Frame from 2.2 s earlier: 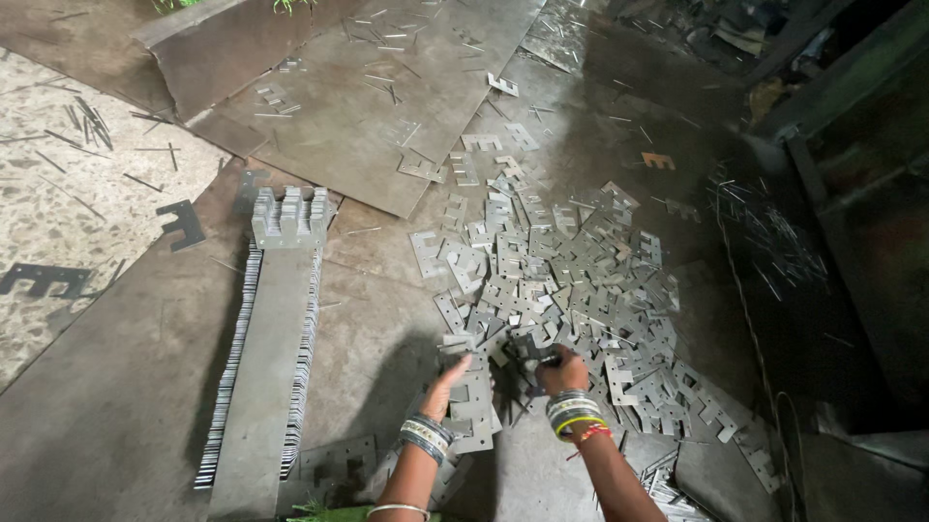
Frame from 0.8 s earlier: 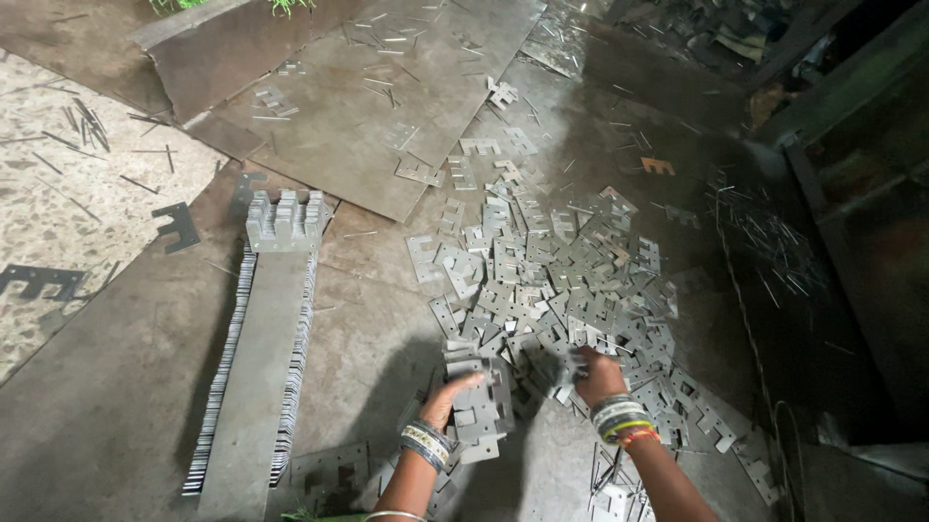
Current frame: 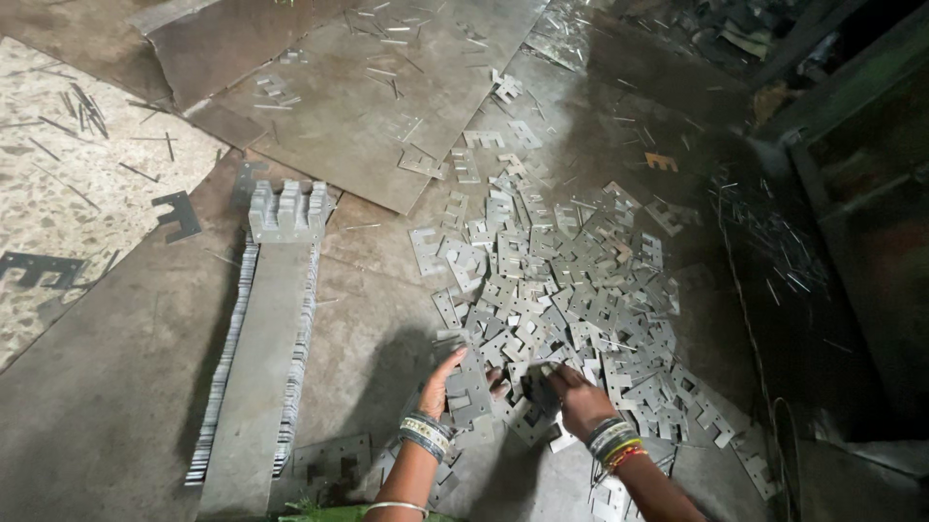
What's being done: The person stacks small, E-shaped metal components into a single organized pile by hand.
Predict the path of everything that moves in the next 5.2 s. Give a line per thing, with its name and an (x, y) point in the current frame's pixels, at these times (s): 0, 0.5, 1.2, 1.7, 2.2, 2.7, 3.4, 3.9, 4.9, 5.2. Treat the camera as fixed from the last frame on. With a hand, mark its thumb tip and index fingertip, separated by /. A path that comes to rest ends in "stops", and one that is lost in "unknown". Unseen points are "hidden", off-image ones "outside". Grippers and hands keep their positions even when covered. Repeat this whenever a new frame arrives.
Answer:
bunch of E-shaped metal plates: (464, 386) (479, 401) (468, 397) (468, 396) (473, 396) (478, 400) (478, 398) (482, 406) (476, 401) (476, 398)
left hand: (460, 352)/(471, 354) (476, 370)/(490, 371) (457, 349)/(487, 367) (450, 344)/(478, 358) (452, 348)/(486, 365) (464, 359)/(472, 356) (475, 363)/(492, 372) (481, 372)/(499, 372) (463, 366)/(480, 361) (465, 363)/(483, 361)
right hand: (570, 400)/(546, 369) (558, 395)/(571, 389) (525, 421)/(537, 395) (552, 394)/(551, 378) (545, 385)/(539, 353) (533, 369)/(532, 360) (588, 380)/(579, 368) (583, 392)/(560, 370) (563, 358)/(554, 354) (540, 361)/(538, 341)

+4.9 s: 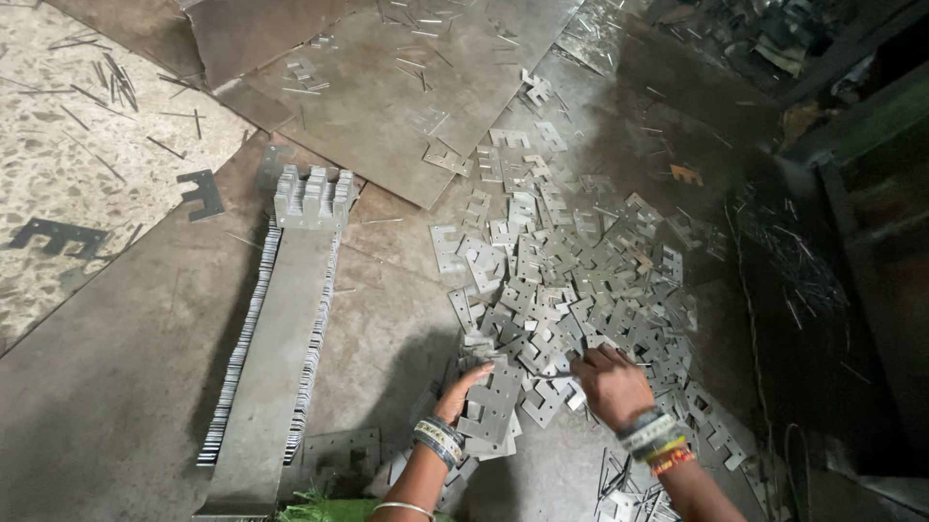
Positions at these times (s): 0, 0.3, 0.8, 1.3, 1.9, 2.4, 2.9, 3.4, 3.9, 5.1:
bunch of E-shaped metal plates: (489, 406) (490, 403) (473, 395) (464, 386) (425, 360) (323, 373) (285, 384) (270, 381) (277, 383) (277, 399)
left hand: (480, 369)/(496, 365) (483, 367)/(500, 366) (470, 357)/(487, 368) (456, 353)/(471, 362) (425, 354)/(429, 332) (299, 414)/(317, 351) (220, 345)/(252, 370) (183, 327)/(230, 309) (202, 332)/(244, 315) (251, 369)/(267, 349)
right hand: (583, 371)/(574, 367) (559, 372)/(559, 352) (570, 377)/(563, 354) (543, 382)/(543, 367) (439, 384)/(464, 344) (286, 424)/(359, 339) (272, 430)/(330, 330) (250, 438)/(308, 341) (255, 440)/(320, 353) (267, 443)/(317, 370)

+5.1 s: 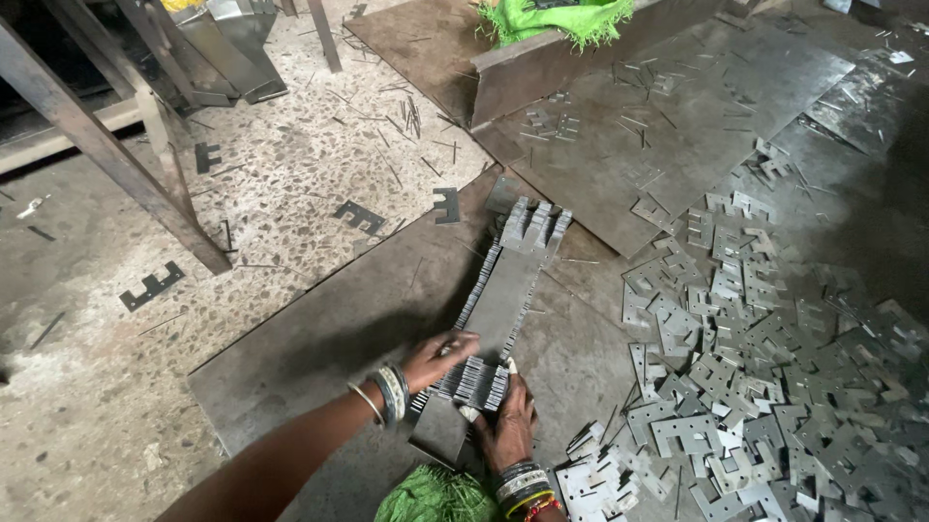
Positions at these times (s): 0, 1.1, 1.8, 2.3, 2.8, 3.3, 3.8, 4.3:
bunch of E-shaped metal plates: (470, 381) (483, 356) (515, 244) (526, 249) stops
bunch of E-shaped metal plates: hidden hidden hidden hidden hidden (693, 448) (703, 473) (695, 464)
left hand: (473, 347)/(480, 337) (467, 377)/(487, 334) (526, 281)/(537, 216) (663, 411)/(655, 372) (717, 457)/(718, 431) (691, 439)/(689, 438) (712, 476)/(711, 456) (695, 433)/(687, 432)
right hand: (465, 411)/(515, 367) (447, 474)/(453, 450) (551, 513)/(552, 483) (802, 514)/(785, 475) outside/(788, 520) outside outside (773, 510)/(794, 490)

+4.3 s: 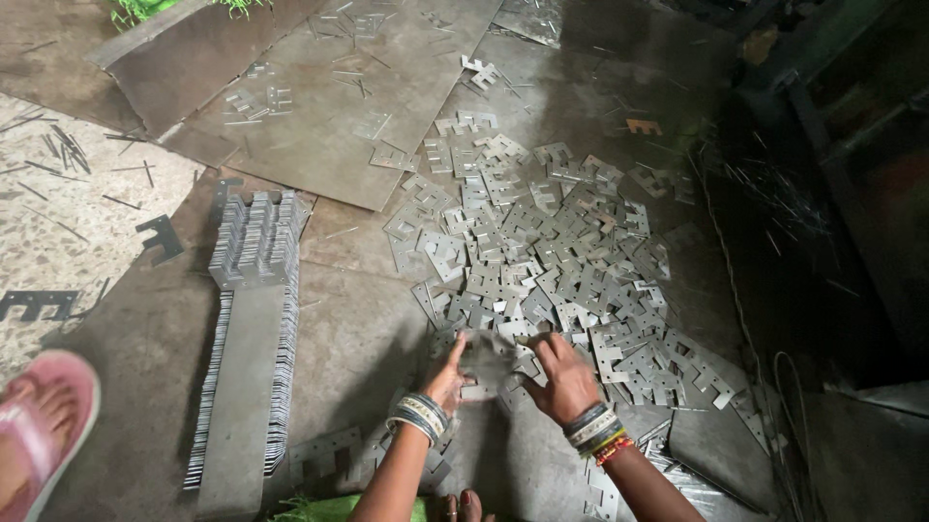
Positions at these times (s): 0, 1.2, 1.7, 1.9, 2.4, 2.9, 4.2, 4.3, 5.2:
bunch of E-shaped metal plates: (480, 370) (453, 358) (457, 369) (445, 361) (437, 358) (423, 347) (452, 371) (449, 371) (436, 372)
left hand: (468, 346)/(470, 346) (426, 329)/(470, 337) (431, 330)/(471, 344) (419, 332)/(457, 340) (403, 320)/(451, 329) (375, 318)/(426, 317) (416, 328)/(466, 345) (411, 327)/(461, 344) (398, 328)/(443, 338)
right hand: (527, 377)/(534, 353) (541, 349)/(554, 331) (521, 368)/(506, 340) (525, 371)/(509, 342) (482, 326)/(495, 294) (509, 392)/(506, 347) (534, 403)/(531, 383) (534, 392)/(531, 373) (491, 351)/(494, 338)

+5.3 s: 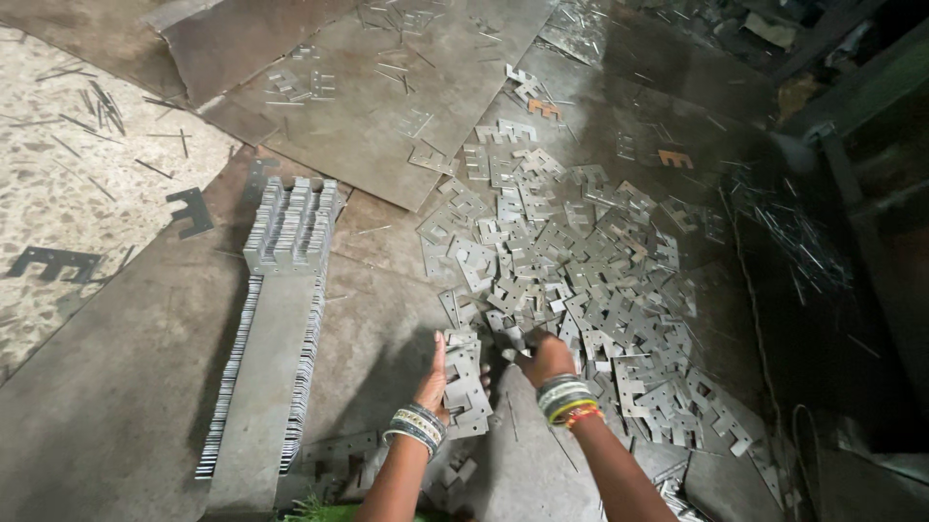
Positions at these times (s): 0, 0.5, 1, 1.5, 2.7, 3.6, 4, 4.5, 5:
bunch of E-shaped metal plates: (466, 383) (421, 368) (420, 368) (419, 368) (428, 369) (419, 369) (420, 368) (414, 373) (425, 374)
left hand: (435, 332)/(476, 352) (390, 322)/(428, 336) (382, 327)/(424, 337) (382, 328)/(422, 332) (394, 330)/(431, 334) (377, 324)/(430, 341) (393, 331)/(430, 340) (383, 332)/(420, 340) (385, 329)/(430, 343)
right hand: (515, 355)/(524, 336) (510, 342)/(519, 335) (476, 341)/(485, 325) (477, 325)/(483, 305) (483, 350)/(489, 316) (524, 360)/(532, 339) (529, 355)/(537, 328) (476, 358)/(468, 323) (494, 358)/(491, 331)

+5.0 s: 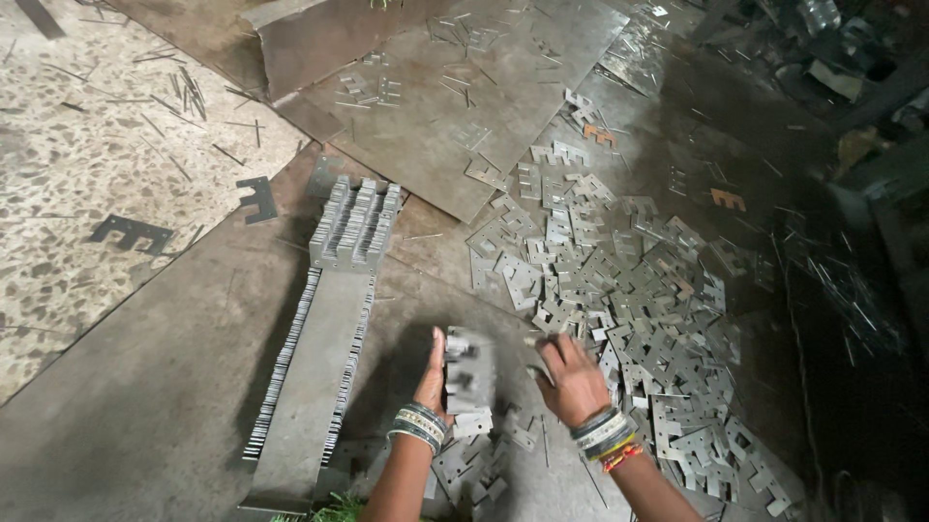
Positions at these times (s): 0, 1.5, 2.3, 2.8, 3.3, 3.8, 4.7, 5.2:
bunch of E-shaped metal plates: (469, 380) (415, 354) (495, 352) (488, 351) (487, 349) (493, 352) (342, 283) (337, 270)
left hand: (435, 331)/(476, 351) (416, 321)/(422, 324) (517, 332)/(478, 314) (444, 296)/(469, 298) (450, 290)/(467, 287) (502, 350)/(490, 319) (348, 309)/(346, 276) (352, 297)/(368, 263)
right hand: (539, 374)/(539, 347) (477, 375)/(479, 368) (498, 375)/(519, 333) (477, 372)/(513, 330) (483, 370)/(525, 331) (500, 376)/(530, 339) (504, 397)/(533, 365) (506, 435)/(522, 399)

